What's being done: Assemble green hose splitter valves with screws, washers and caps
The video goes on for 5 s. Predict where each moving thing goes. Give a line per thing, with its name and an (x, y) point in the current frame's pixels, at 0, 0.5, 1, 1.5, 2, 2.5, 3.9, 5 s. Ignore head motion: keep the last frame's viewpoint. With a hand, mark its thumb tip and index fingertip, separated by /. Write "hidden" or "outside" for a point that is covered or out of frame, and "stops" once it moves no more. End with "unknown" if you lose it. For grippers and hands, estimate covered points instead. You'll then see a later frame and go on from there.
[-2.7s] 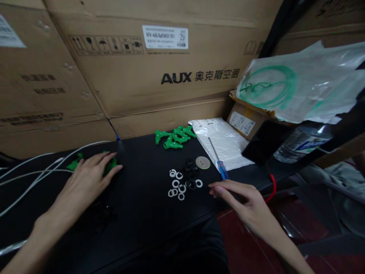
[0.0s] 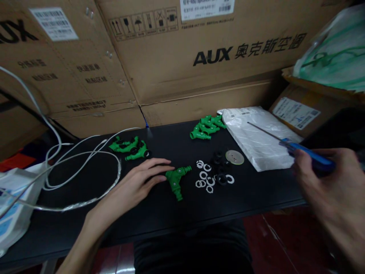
blue-handled screwdriver: (288, 144) (250, 102) (207, 130) (203, 134) (202, 135) (200, 136) (200, 137) (199, 140)
small black valve knob: hidden hidden (135, 173) (151, 163) (146, 161) (147, 162) (164, 173) (168, 173)
left hand: (164, 176)/(173, 168) (148, 175)/(153, 168) (143, 174)/(148, 170) (150, 161)/(155, 156) (145, 162)/(149, 151) (146, 156)/(151, 161) (172, 174)/(174, 165) (136, 187)/(142, 183)
right hand: (296, 156)/(309, 154) (281, 73)/(285, 95) (212, 104)/(213, 115) (207, 108)/(207, 118) (205, 111)/(205, 120) (203, 111)/(203, 122) (203, 112)/(201, 124) (201, 115)/(200, 125)

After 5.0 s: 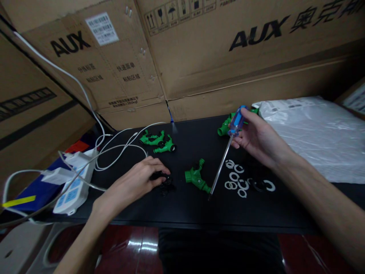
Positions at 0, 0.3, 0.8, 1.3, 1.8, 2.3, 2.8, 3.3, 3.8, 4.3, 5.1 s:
blue-handled screwdriver: (231, 137) (232, 137) (242, 130) (248, 114) (213, 97) (210, 108) (205, 108) (205, 111) (203, 113) (199, 120) (195, 121)
left hand: (164, 178)/(169, 175) (167, 178)/(168, 177) (166, 169)/(171, 168) (174, 162)/(176, 165) (197, 159)/(200, 162) (195, 162)/(200, 163) (195, 164)/(201, 167) (196, 166)/(199, 169) (197, 167)/(197, 169) (196, 167)/(198, 169) (197, 173)/(198, 171)
right hand: (238, 108)/(235, 120) (239, 107)/(235, 120) (260, 96)/(251, 112) (254, 60)/(245, 90) outside/(202, 65) (209, 15)/(199, 78) outside/(202, 79) outside/(203, 83) (220, 30)/(203, 84) (203, 45)/(193, 88) (204, 39)/(193, 89)

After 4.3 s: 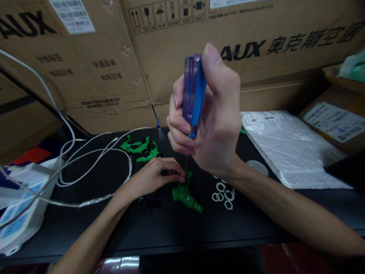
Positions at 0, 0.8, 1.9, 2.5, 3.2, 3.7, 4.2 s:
blue-handled screwdriver: (190, 137) (185, 140) (181, 138) (173, 143) (179, 136) (173, 145) hidden
left hand: (184, 180)/(186, 182) (185, 188)/(186, 184) (188, 189)/(188, 177) (188, 189)/(188, 177) (187, 188)/(187, 178) (186, 189)/(186, 179) (183, 184)/(185, 179)
right hand: (196, 55)/(184, 103) (198, 48)/(183, 103) (187, 65)/(154, 75) (161, 50)/(169, 76) (180, 23)/(179, 77) unknown

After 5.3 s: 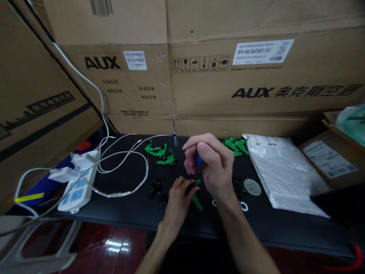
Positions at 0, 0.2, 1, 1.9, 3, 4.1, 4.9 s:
blue-handled screwdriver: (198, 161) (202, 156) (204, 153) (205, 151) (214, 151) (192, 157) (197, 153)
left hand: (193, 187)/(196, 182) (196, 188)/(196, 182) (197, 201)/(195, 183) (197, 201)/(194, 180) (192, 198)/(194, 181) (196, 200)/(194, 179) (193, 197)/(192, 178)
right hand: (196, 143)/(185, 151) (209, 147)/(204, 168) (207, 134)/(196, 146) (200, 144)/(204, 157) (206, 136)/(199, 145) (182, 138)/(178, 156) (198, 132)/(188, 150)

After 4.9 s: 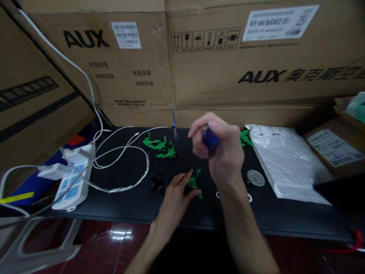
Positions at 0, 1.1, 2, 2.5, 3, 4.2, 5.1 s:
blue-handled screwdriver: (208, 143) (208, 155) (206, 144) (223, 137) (211, 171) (220, 170) (217, 173)
small black valve knob: hidden hidden hidden hidden hidden (170, 184) (191, 179)
left hand: (197, 190)/(195, 171) (198, 191)/(194, 172) (199, 191)/(193, 177) (192, 189)/(194, 179) (196, 189)/(191, 174) (175, 183)/(180, 178) (195, 182)/(194, 176)
right hand: (210, 117)/(197, 139) (188, 148)/(184, 160) (187, 126)/(192, 148) (217, 111)/(212, 130) (185, 175)/(186, 173) (203, 170)/(202, 170) (203, 178)/(198, 172)

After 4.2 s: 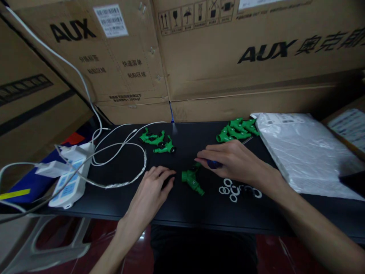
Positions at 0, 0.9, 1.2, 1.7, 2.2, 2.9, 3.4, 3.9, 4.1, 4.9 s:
blue-handled screwdriver: (220, 161) (218, 166) (216, 167) (214, 168) (213, 167) (215, 166) (214, 167) stops
small black valve knob: (167, 180) (187, 173) (189, 176) hidden hidden (192, 184) stops
left hand: (172, 179)/(177, 172) (190, 174)/(190, 169) (191, 181)/(195, 175) (195, 189)/(199, 183) (193, 189)/(198, 183) (179, 179)/(184, 167) (168, 190)/(169, 182) (163, 180)/(161, 168) (167, 179)/(167, 166) (154, 161)/(156, 164)
right hand: (200, 161)/(199, 162) (203, 171)/(197, 166) (205, 171)/(197, 166) (205, 171)/(194, 165) (204, 170)/(195, 169) (205, 169)/(196, 167) (205, 169)/(194, 167) (205, 170)/(194, 168) stops

